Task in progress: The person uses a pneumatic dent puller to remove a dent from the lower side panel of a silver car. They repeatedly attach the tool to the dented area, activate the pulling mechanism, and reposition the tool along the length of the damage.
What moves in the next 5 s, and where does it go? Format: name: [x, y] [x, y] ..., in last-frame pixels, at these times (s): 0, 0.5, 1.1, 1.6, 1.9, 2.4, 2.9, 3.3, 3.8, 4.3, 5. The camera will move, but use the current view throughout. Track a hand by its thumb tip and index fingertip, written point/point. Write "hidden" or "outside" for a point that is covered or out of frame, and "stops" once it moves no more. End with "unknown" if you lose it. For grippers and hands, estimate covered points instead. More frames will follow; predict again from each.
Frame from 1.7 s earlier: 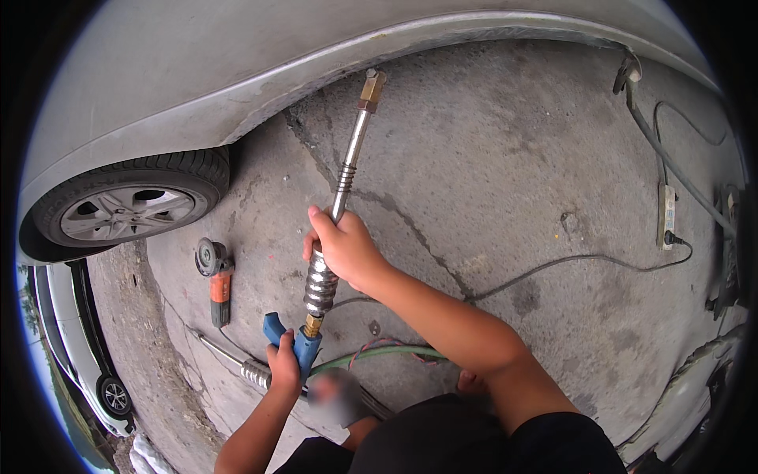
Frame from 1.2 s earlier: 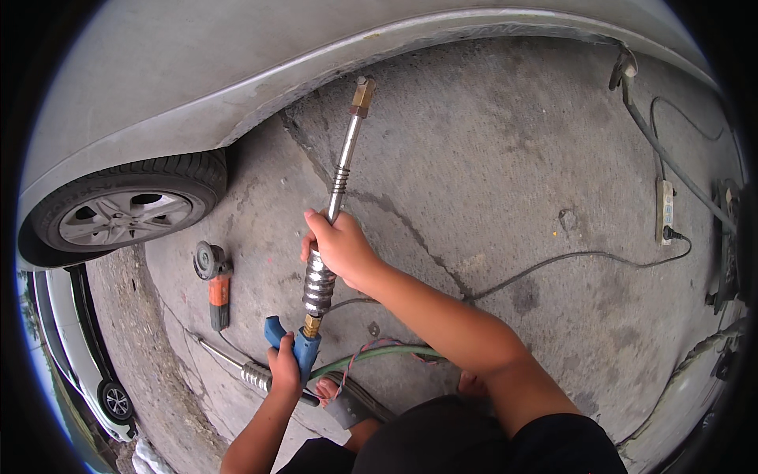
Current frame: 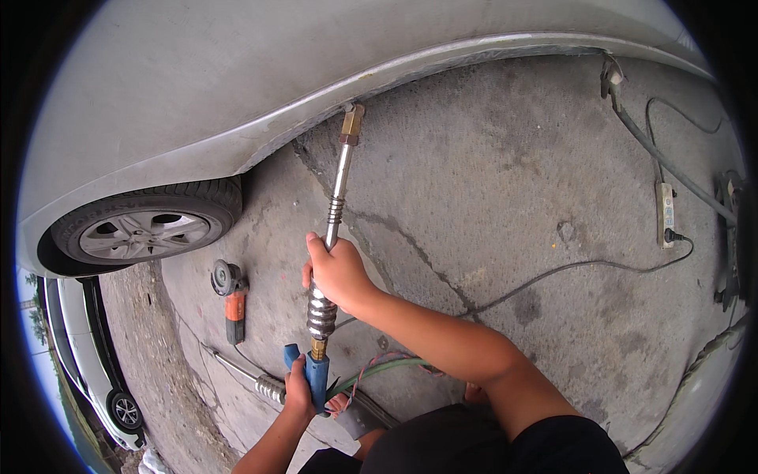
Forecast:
slide hammer dent puller with blue handle: [323, 306] [330, 259] [332, 299] [340, 308] [331, 297] [326, 294] [328, 302] [326, 311] [337, 299] [342, 307] [332, 298]
left hand: [303, 359]/[309, 366] [303, 353]/[313, 363] [307, 357]/[311, 367] [308, 367]/[321, 376] [304, 357]/[311, 366] [300, 356]/[309, 364] [301, 351]/[317, 362] [303, 356]/[311, 364] [310, 361]/[315, 367] [314, 366]/[328, 376] [301, 351]/[320, 360]
right hand: [308, 235]/[313, 265] [314, 182]/[321, 205] [318, 208]/[338, 234] [340, 230]/[349, 252] [329, 213]/[340, 235] [321, 209]/[328, 231] [309, 239]/[318, 249] [303, 252]/[314, 265] [334, 209]/[357, 230] [339, 226]/[351, 245] [314, 235]/[321, 247]

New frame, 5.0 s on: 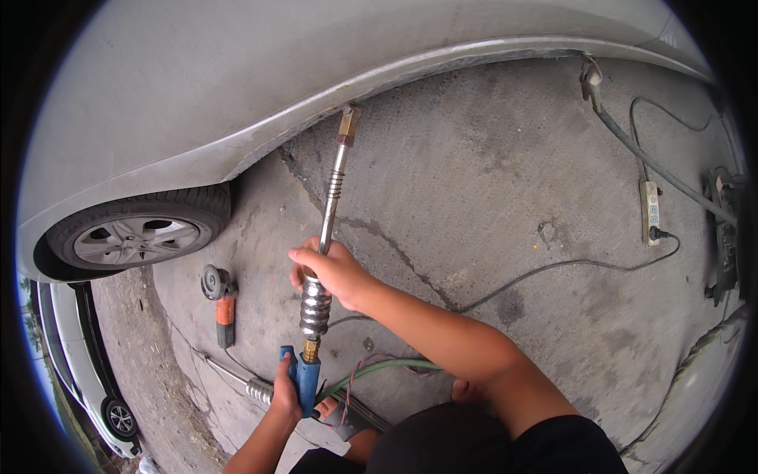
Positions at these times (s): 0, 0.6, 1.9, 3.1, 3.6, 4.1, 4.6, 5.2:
slide hammer dent puller with blue handle: [316, 302] [319, 310] [319, 317] [312, 321] [318, 310] [310, 331] [318, 301] [323, 300]
left hand: [288, 355]/[307, 364] [296, 364]/[305, 370] [301, 381]/[321, 389] [296, 372]/[317, 384] [303, 371]/[320, 382] [295, 389]/[312, 393] [291, 369]/[299, 376] [295, 371]/[304, 378]
right hand: [296, 241]/[303, 252] [299, 250]/[308, 259] [309, 237]/[316, 256] [285, 267]/[297, 271] [299, 219]/[326, 246] [298, 251]/[318, 269] [323, 206]/[335, 230] [323, 204]/[333, 227]

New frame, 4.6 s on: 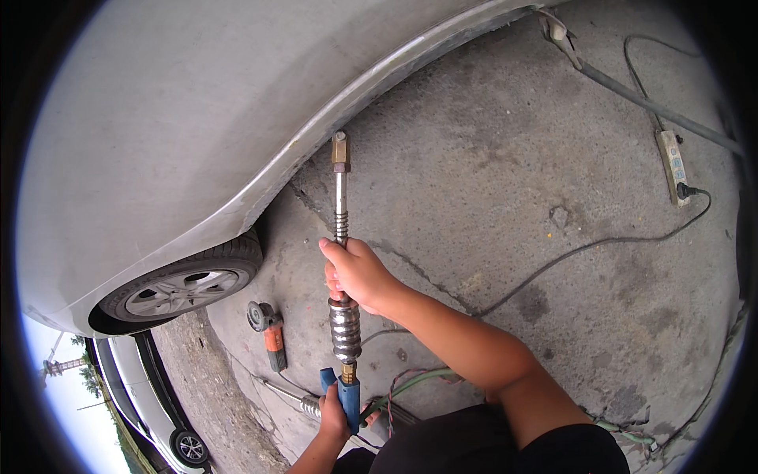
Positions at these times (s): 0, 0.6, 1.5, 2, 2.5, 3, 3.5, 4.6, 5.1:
slide hammer dent puller with blue handle: [345, 322] [348, 321] [357, 292] [353, 322] [358, 330] [349, 320] [349, 322] [355, 273] [359, 310]
left hand: [334, 383]/[344, 389] [338, 385]/[349, 391] [344, 384]/[355, 391] [344, 385]/[349, 390] [342, 394]/[361, 400] [337, 389]/[357, 396] [342, 389]/[356, 398] [339, 383]/[357, 392] [345, 382]/[362, 391]
right hand: [321, 243]/[337, 262] [320, 241]/[334, 259] [322, 241]/[332, 253] [329, 224]/[343, 258] [346, 244]/[359, 263] [326, 236]/[341, 247] [323, 242]/[337, 250] [324, 208]/[335, 217] [339, 217]/[352, 240]

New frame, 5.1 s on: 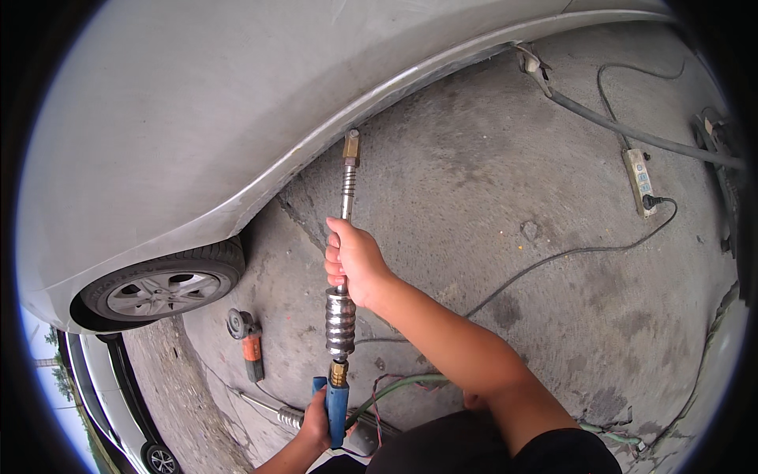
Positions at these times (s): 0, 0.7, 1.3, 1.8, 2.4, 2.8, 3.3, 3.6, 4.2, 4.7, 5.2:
slide hammer dent puller with blue handle: [341, 315] [388, 314] [322, 330] [313, 332] [302, 338] [302, 335] [308, 333] [315, 339] [321, 333] [324, 322] [325, 331]
left hand: [325, 389]/[341, 399] [332, 356]/[338, 370] [302, 384]/[310, 392] [294, 387]/[300, 392] [287, 381]/[296, 382] [287, 379]/[296, 381] [293, 378]/[306, 382] [304, 379]/[321, 391] [315, 378]/[327, 391] [322, 389]/[325, 394] [319, 392]/[324, 397]
right hand: [329, 223]/[340, 244] [407, 247]/[403, 253] [332, 241]/[333, 269] [319, 232]/[323, 262] [300, 243]/[305, 268] [299, 238]/[304, 262] [301, 240]/[311, 259] [302, 253]/[317, 259] [301, 266]/[308, 271] [320, 218]/[335, 256] [319, 229]/[336, 265]

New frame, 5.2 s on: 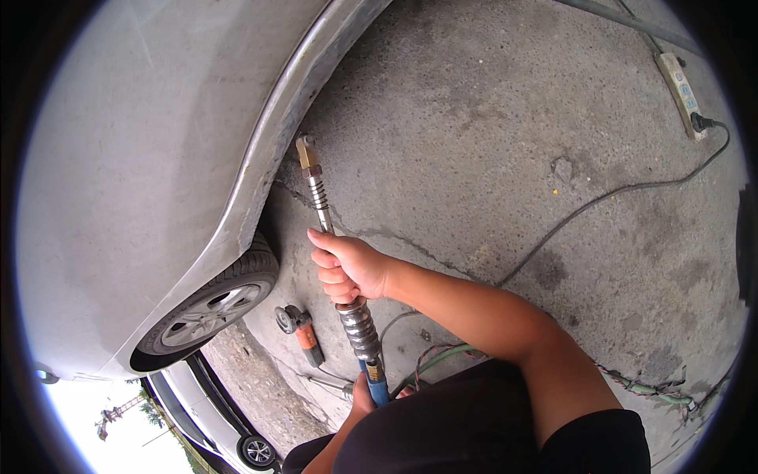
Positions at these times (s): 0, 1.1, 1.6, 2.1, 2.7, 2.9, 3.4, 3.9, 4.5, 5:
left hand: [369, 374]/[377, 375] [358, 368]/[377, 377] [357, 370]/[374, 377] [359, 370]/[376, 376] [377, 377]/[382, 382] [364, 373]/[377, 382] [375, 380]/[375, 376] [381, 380]/[379, 376] [384, 379]/[378, 375] [377, 368]/[385, 376]
right hand: [311, 232]/[341, 263] [300, 244]/[322, 270] [301, 286]/[316, 284] [308, 274]/[323, 277] [320, 255]/[336, 268] [304, 254]/[319, 270] [299, 266]/[315, 273] [314, 303]/[325, 302] [306, 257]/[328, 274] [321, 260]/[332, 267]

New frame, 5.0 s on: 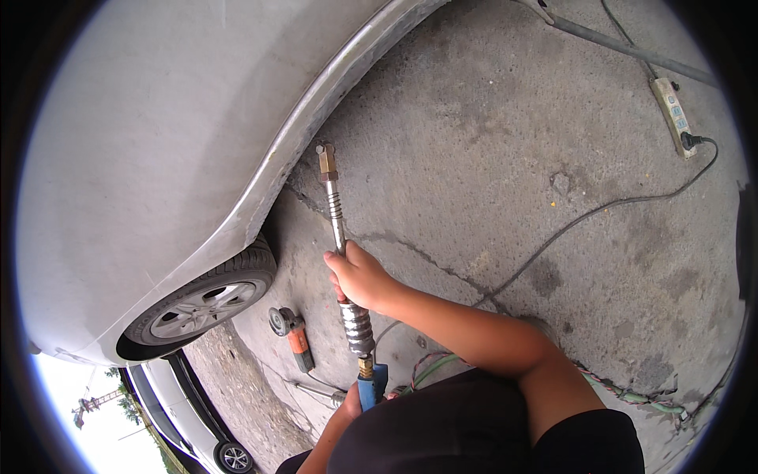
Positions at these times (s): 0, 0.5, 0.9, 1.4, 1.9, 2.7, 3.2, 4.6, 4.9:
left hand: [370, 373]/[377, 381] [375, 377]/[379, 386] [373, 373]/[376, 382] [367, 373]/[380, 384] [366, 371]/[382, 382] [368, 379]/[384, 391] [357, 374]/[369, 385] [359, 381]/[376, 385] [358, 381]/[374, 388]
right hand: [326, 256]/[337, 265] [315, 268]/[329, 271] [310, 272]/[326, 274] [310, 293]/[323, 295] [315, 287]/[329, 288] [339, 261]/[350, 272] [327, 250]/[337, 255] [323, 257]/[335, 266] [322, 232]/[354, 250]

